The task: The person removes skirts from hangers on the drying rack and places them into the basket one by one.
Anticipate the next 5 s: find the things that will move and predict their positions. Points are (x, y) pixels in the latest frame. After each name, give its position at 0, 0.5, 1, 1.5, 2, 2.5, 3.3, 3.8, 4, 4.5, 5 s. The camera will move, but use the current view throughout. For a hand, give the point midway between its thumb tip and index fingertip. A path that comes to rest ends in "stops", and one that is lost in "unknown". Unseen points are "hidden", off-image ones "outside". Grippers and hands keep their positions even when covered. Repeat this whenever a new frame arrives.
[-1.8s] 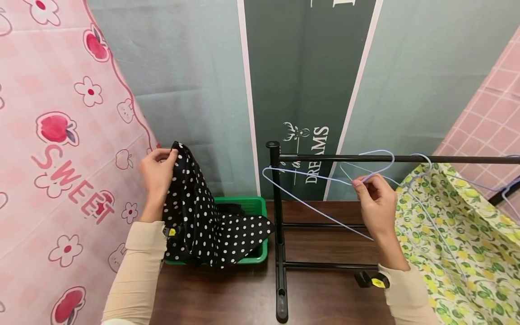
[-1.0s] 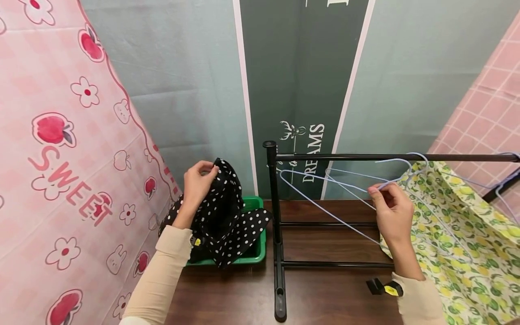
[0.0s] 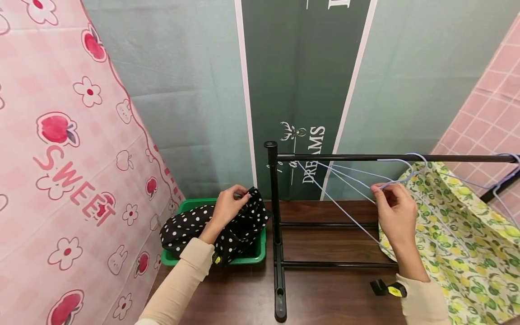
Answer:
blue wire hanger: (364, 199) (369, 198) (371, 199) (371, 198) (373, 199) (375, 199) (376, 197) (378, 198) (379, 198) (380, 205) (380, 205)
left hand: (254, 196) (262, 211) (264, 222) (261, 225) (258, 226) (259, 226) (259, 226) (266, 220) (270, 212) (283, 198) (287, 197)
right hand: (383, 190) (385, 188) (387, 185) (386, 182) (386, 182) (389, 184) (393, 184) (394, 185) (396, 185) (401, 187) (415, 190)

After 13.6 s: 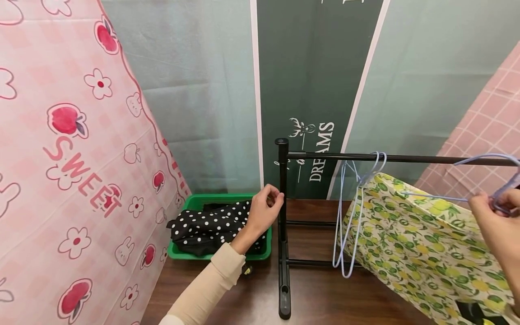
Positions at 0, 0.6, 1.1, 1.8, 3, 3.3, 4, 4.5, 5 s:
lemon-print skirt: (435, 248) (420, 245) (411, 243) (403, 244) (393, 245) (386, 241) (360, 240) (343, 241) (333, 229)
blue wire hanger: (486, 200) (468, 201) (455, 198) (444, 199) (415, 198) (401, 191) (379, 189) (366, 188) (353, 176)
left hand: (288, 197) (310, 209) (323, 222) (320, 222) (313, 205) (312, 203) (293, 202) (281, 196) (273, 186)
right hand: (503, 206) (484, 204) (470, 201) (460, 199) (425, 196) (411, 190) (386, 189) (376, 189) (363, 177)

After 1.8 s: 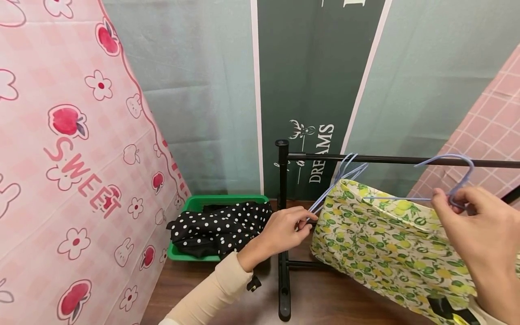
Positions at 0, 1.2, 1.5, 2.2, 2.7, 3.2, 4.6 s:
lemon-print skirt: (402, 246) (392, 247) (385, 243) (359, 242) (342, 242) (332, 231) (303, 217)
blue wire hanger: (443, 200) (413, 200) (400, 193) (378, 191) (365, 190) (352, 178) (329, 166)
left hand: (320, 224) (312, 206) (311, 204) (292, 203) (281, 197) (272, 187) (247, 169)
right hand: (459, 200) (424, 197) (410, 191) (385, 191) (375, 190) (362, 179) (337, 166)

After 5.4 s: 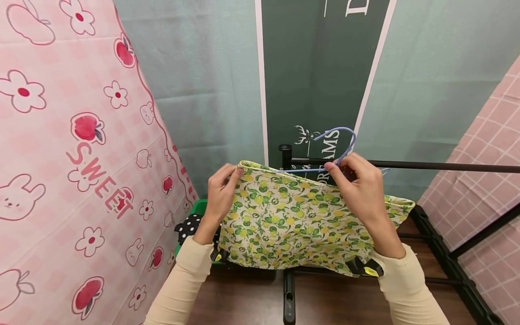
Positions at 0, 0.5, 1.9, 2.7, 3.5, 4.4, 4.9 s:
lemon-print skirt: (301, 221) (302, 222) (303, 219) (293, 224) (281, 218) (275, 216) (272, 216)
blue wire hanger: (331, 171) (334, 171) (340, 164) (339, 165) (329, 164) (333, 154) (338, 152)
left hand: (247, 172) (247, 174) (245, 180) (238, 178) (232, 165) (222, 157) (222, 157)
right hand: (339, 170) (341, 170) (349, 166) (356, 157) (347, 155) (359, 146) (367, 142)

